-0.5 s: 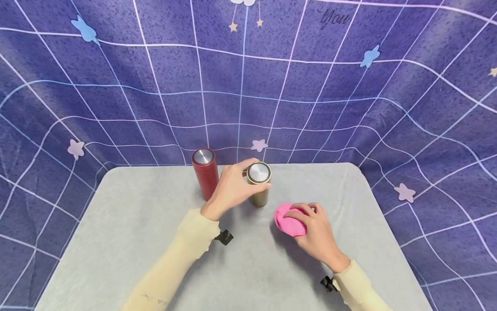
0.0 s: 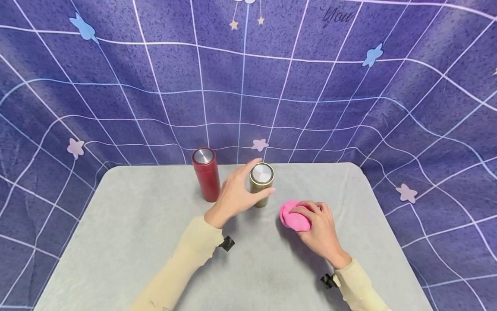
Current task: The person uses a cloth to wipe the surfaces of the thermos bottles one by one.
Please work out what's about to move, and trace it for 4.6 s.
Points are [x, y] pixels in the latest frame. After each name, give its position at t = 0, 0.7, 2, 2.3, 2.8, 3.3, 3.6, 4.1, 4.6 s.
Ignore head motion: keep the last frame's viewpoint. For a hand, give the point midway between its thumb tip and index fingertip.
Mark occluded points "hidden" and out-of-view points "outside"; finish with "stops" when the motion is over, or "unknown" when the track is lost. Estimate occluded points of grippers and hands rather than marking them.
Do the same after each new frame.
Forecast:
pink cloth with black trim: [297, 216] [297, 215] [277, 160] [275, 163] [278, 168] [276, 172] [274, 175] [270, 178] [264, 177]
left hand: [262, 174] [256, 176] [260, 186] [260, 186] [260, 187] [260, 186] [260, 187] [256, 185] [253, 186]
right hand: [290, 220] [290, 217] [268, 160] [266, 165] [268, 169] [266, 176] [264, 180] [263, 184] [257, 185]

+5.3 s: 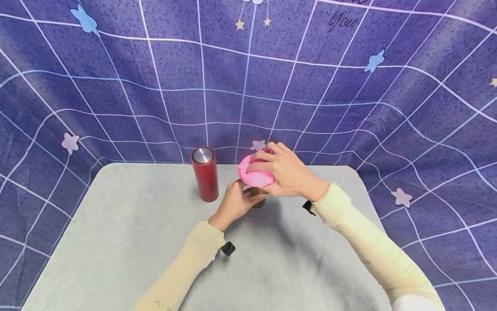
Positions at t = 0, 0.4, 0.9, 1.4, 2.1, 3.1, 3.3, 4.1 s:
pink cloth with black trim: [259, 171] [261, 171] [265, 167] [276, 165] [295, 179] [305, 206] [306, 208] [302, 210]
left hand: [258, 188] [259, 189] [259, 188] [260, 188] [259, 188] [258, 188] [254, 186] [247, 185]
right hand: [248, 178] [252, 174] [254, 170] [262, 160] [286, 170] [300, 193] [304, 197] [296, 205]

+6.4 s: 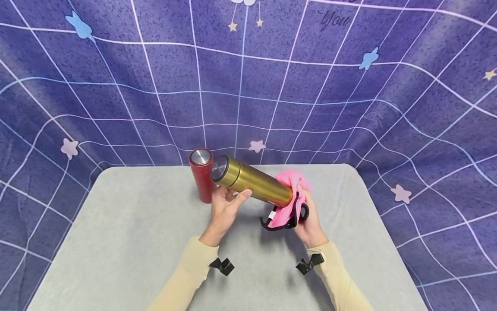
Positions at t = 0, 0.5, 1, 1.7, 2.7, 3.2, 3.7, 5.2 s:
gold thermos bottle: [254, 182] [254, 183] [254, 184] [255, 184] [258, 182] [269, 176] [277, 174] [278, 175]
pink cloth with black trim: [289, 203] [286, 210] [283, 216] [289, 216] [302, 217] [313, 215] [318, 210] [294, 223]
left hand: [242, 185] [244, 187] [246, 189] [249, 192] [254, 185] [267, 174] [274, 173] [256, 194]
right hand: [288, 185] [283, 187] [280, 198] [291, 204] [306, 205] [319, 201] [323, 197] [295, 213]

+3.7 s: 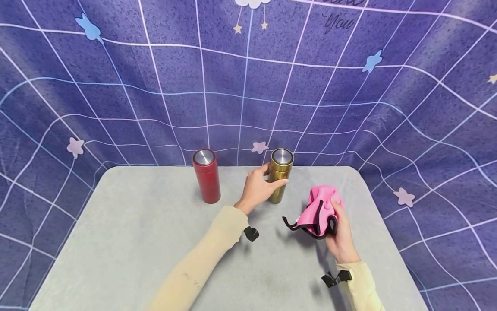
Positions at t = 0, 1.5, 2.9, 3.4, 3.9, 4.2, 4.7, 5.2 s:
pink cloth with black trim: [320, 212] [296, 224] [247, 199] [241, 182] [243, 178] [245, 179] [246, 183] [238, 186]
left hand: [277, 174] [259, 195] [192, 189] [192, 163] [200, 158] [200, 160] [198, 163] [194, 168]
right hand: [325, 199] [297, 214] [241, 181] [237, 165] [239, 161] [240, 162] [241, 166] [231, 172]

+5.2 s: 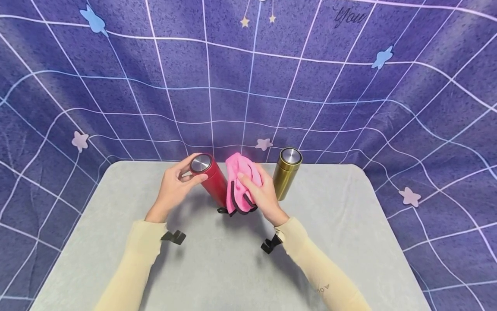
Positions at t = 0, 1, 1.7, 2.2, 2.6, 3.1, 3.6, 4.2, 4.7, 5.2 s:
red thermos bottle: [212, 179] [215, 182] [212, 176] [210, 175] [212, 176] [215, 179] [215, 182] [215, 185] [218, 194] [218, 196]
pink cloth with black trim: [242, 183] [236, 184] [242, 195] [244, 199] [245, 199] [241, 194] [235, 185] [235, 187] [233, 186] [222, 192]
left hand: [198, 165] [203, 167] [193, 161] [188, 159] [191, 159] [199, 164] [201, 165] [205, 163] stops
right hand: [236, 169] [224, 173] [231, 184] [234, 187] [235, 187] [230, 182] [225, 173] [224, 177] [223, 186] [210, 199]

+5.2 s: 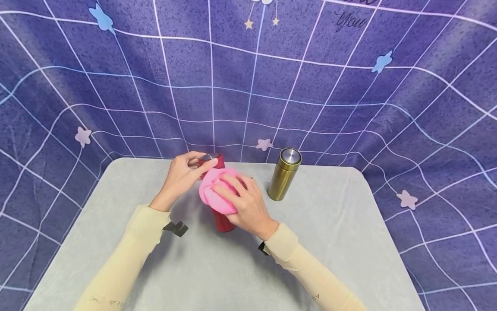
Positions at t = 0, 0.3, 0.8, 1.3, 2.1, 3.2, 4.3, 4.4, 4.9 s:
pink cloth with black trim: [222, 190] [221, 194] [224, 205] [226, 217] [226, 223] [218, 202] [220, 196] [221, 196] [234, 188]
left hand: [207, 158] [206, 157] [203, 156] [198, 152] [196, 152] [205, 161] [205, 165] stops
right hand: [211, 196] [209, 201] [213, 213] [215, 225] [215, 232] [207, 210] [210, 200] [211, 199] [225, 187]

